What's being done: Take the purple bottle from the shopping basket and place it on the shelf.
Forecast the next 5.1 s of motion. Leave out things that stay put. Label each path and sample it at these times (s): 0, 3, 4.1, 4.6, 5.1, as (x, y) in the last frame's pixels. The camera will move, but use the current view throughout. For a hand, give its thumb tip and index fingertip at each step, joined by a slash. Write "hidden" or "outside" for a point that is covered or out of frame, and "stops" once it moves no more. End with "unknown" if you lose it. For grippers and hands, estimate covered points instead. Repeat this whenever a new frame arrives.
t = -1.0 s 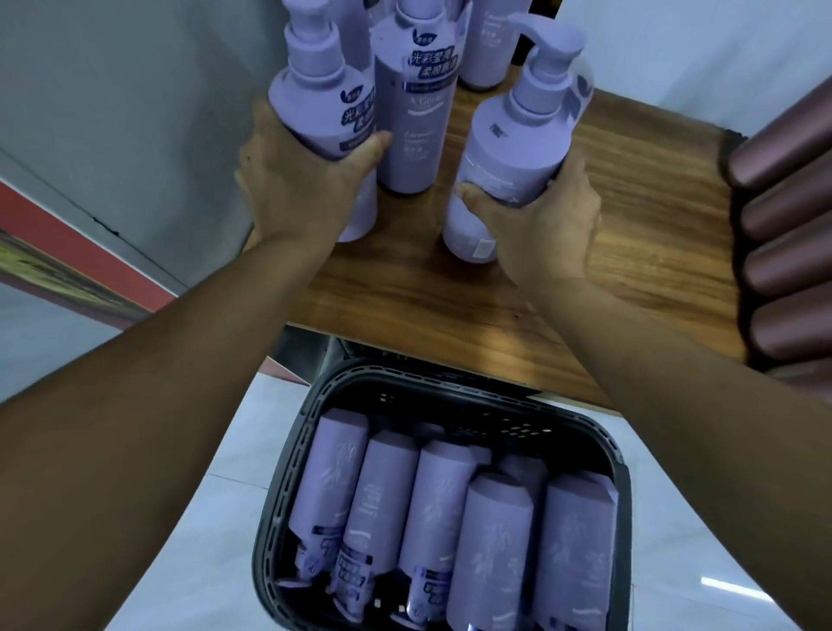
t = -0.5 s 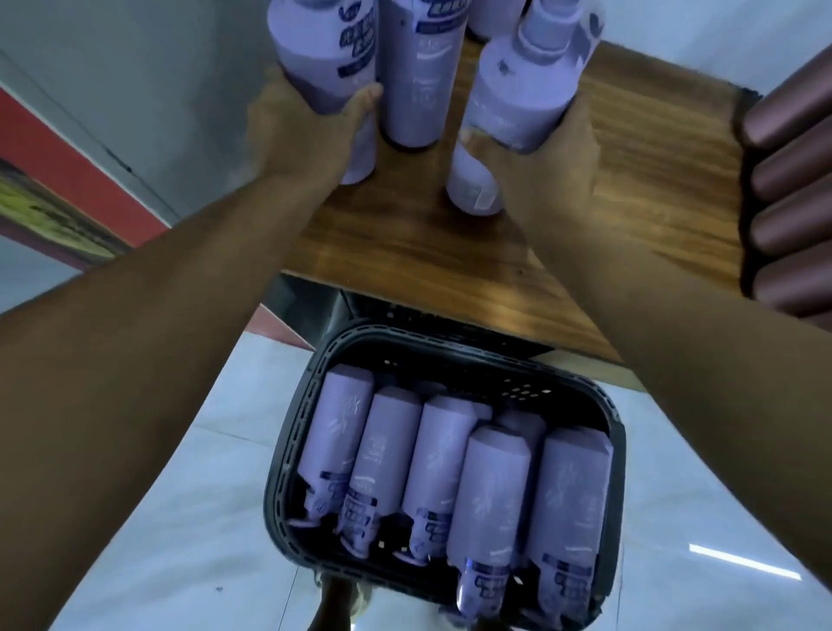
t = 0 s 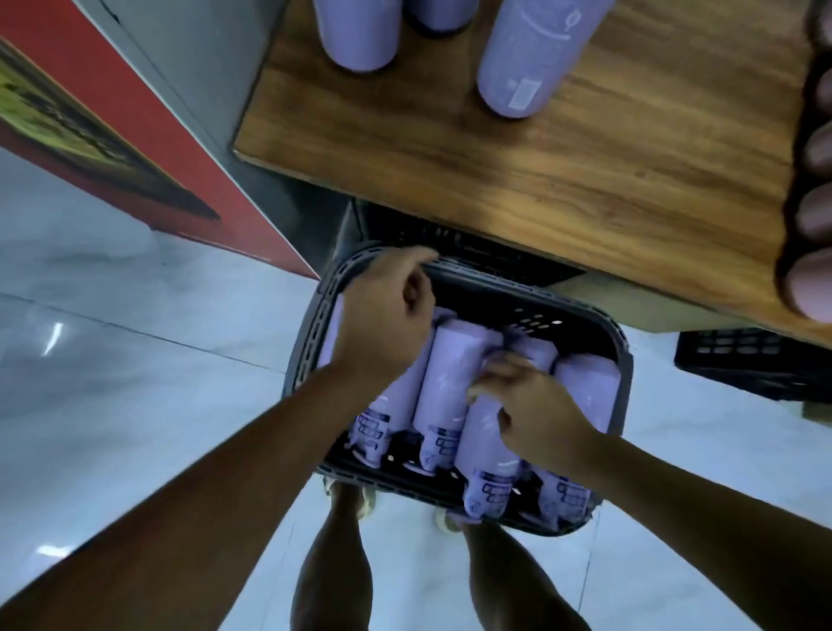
purple pump bottle: (491, 442) (693, 43) (815, 44) (792, 6) outside
purple pump bottle: (449, 388) (520, 348) (701, 55) (674, 62) (694, 43)
left hand: (419, 272)/(426, 242) (541, 376)/(531, 313) (765, 53)/(661, 8) (654, 142)/(592, 44) (674, 128)/(616, 25)
right hand: (512, 412)/(471, 404) (632, 70)/(734, 9) (733, 47)/(810, 27) (700, 64)/outside (701, 56)/outside

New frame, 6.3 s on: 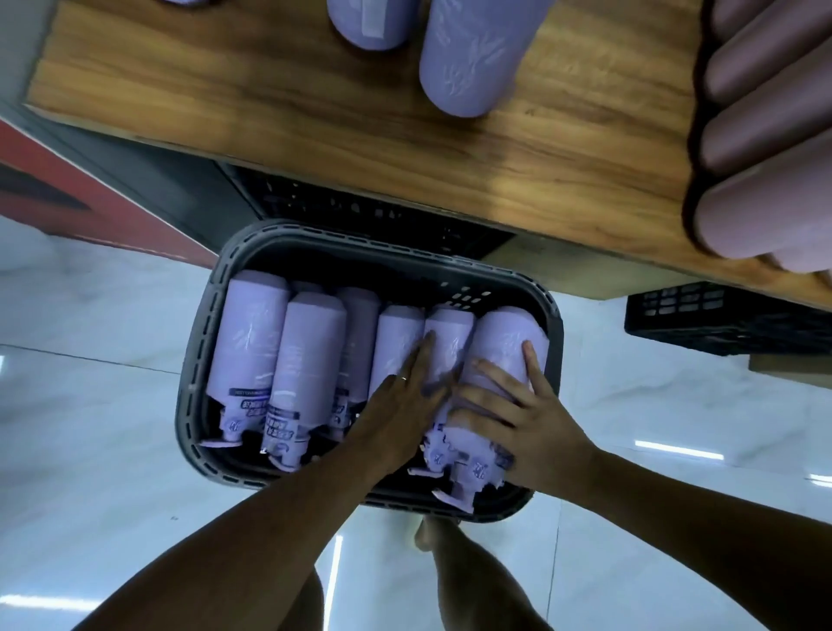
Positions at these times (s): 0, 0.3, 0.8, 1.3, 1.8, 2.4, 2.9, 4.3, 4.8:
purple pump bottle: (494, 390) hidden hidden hidden (642, 299) (593, 156) (513, 257) stops
purple pump bottle: (445, 364) hidden hidden hidden (337, 183) (296, 61) (290, 159) stops

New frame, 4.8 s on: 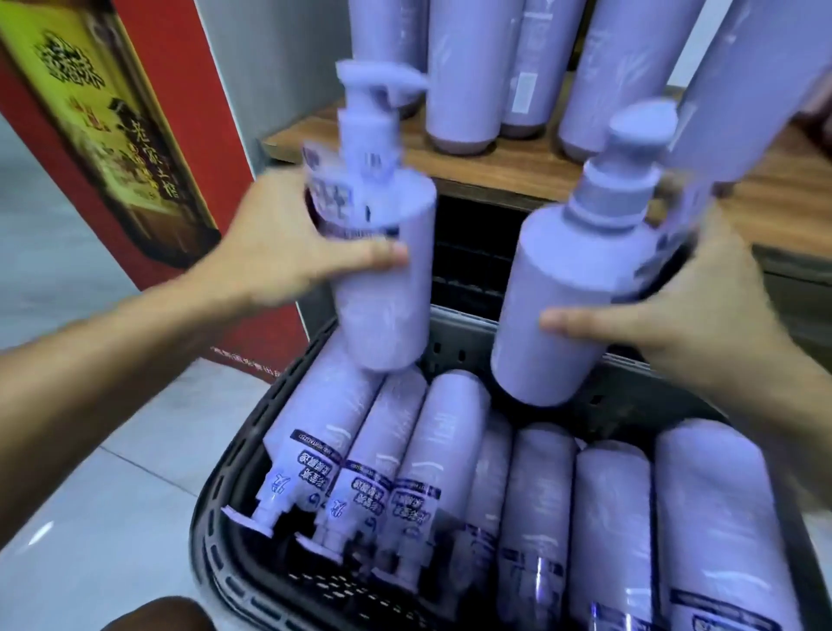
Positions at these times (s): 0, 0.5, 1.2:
purple pump bottle: hidden (352, 33) (364, 19)

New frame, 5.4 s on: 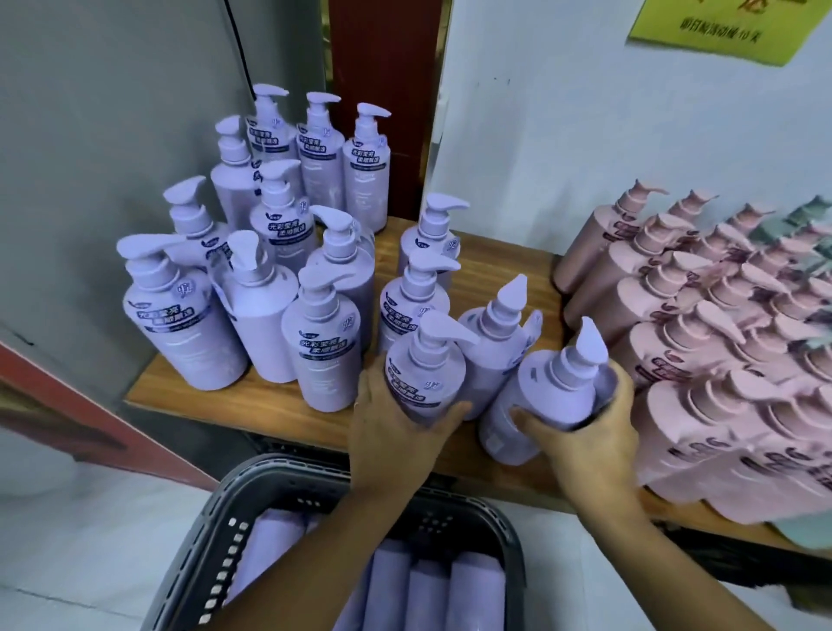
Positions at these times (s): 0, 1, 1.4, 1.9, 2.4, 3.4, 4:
purple pump bottle: (424, 375) outside (413, 80) (420, 187) (423, 192) (422, 192) (416, 176)
purple pump bottle: (543, 403) outside (524, 96) (478, 206) (486, 193) (470, 188) (459, 173)
left hand: (467, 402)/(396, 349) outside (444, 95)/(387, 48) (441, 201)/(402, 169) (448, 167)/(404, 138) (432, 150)/(429, 150) (424, 125)/(420, 131)
right hand: (513, 414)/(589, 355) outside (498, 100)/(564, 29) (451, 197)/(484, 191) (487, 169)/(515, 135) (466, 171)/(470, 166) (446, 152)/(448, 145)

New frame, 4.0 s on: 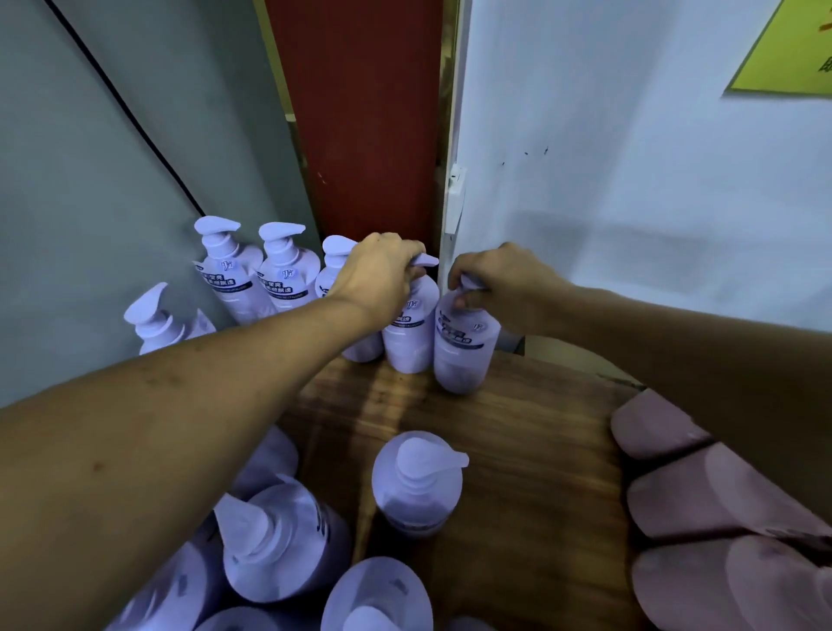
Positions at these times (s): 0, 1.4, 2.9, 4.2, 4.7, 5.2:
purple pump bottle: (417, 484) (417, 484) (531, 399) (541, 332) (545, 329) (549, 326)
purple pump bottle: (266, 458) (266, 458) (300, 445) (572, 441) (604, 405) (630, 376)
left hand: (418, 260)/(415, 263) (357, 337)/(377, 325) (318, 359)/(303, 362) (611, 392)/(584, 378) unknown
right hand: (449, 296)/(454, 281) (385, 453)/(405, 446) (534, 359)/(545, 353) (536, 324)/(542, 309) unknown

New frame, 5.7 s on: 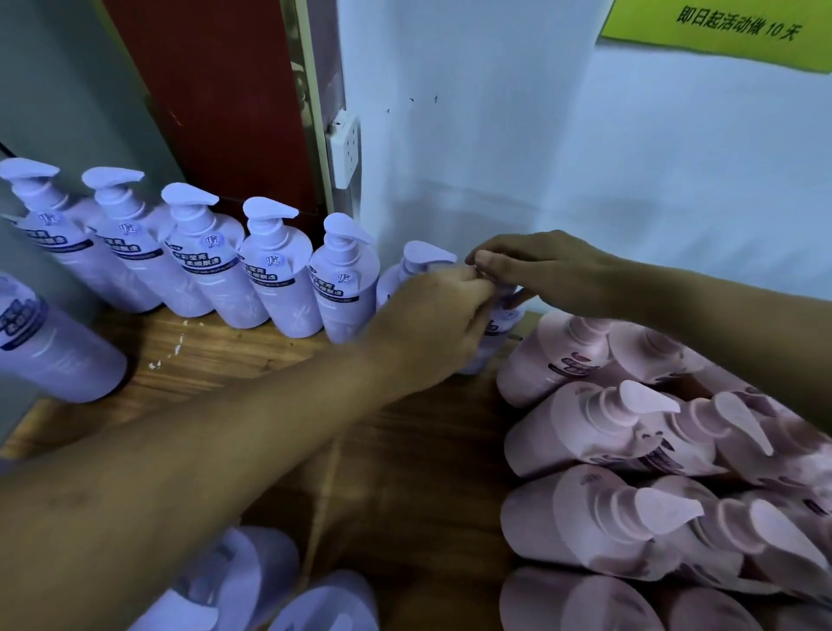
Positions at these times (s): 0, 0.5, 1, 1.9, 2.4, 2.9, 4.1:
purple pump bottle: (406, 280) (407, 319) (412, 311) (417, 300) stops
purple pump bottle: (234, 579) (234, 579) (234, 579) (234, 579) (236, 585) (244, 585) (370, 372)
purple pump bottle: (328, 606) (328, 606) (328, 606) (328, 606) (333, 612) (338, 618) (470, 372)
purple pump bottle: (489, 325) (479, 323) (471, 317) (467, 326) stops
left hand: (485, 298)/(489, 293) (430, 259)/(444, 247) (434, 243)/(451, 235) (326, 343)/(357, 315) outside/(227, 615) (214, 627)/(212, 603) (391, 334)/(389, 324)
right hand: (475, 259)/(465, 272) (485, 279)/(488, 260) (477, 269)/(479, 254) (436, 321)/(428, 300) unknown

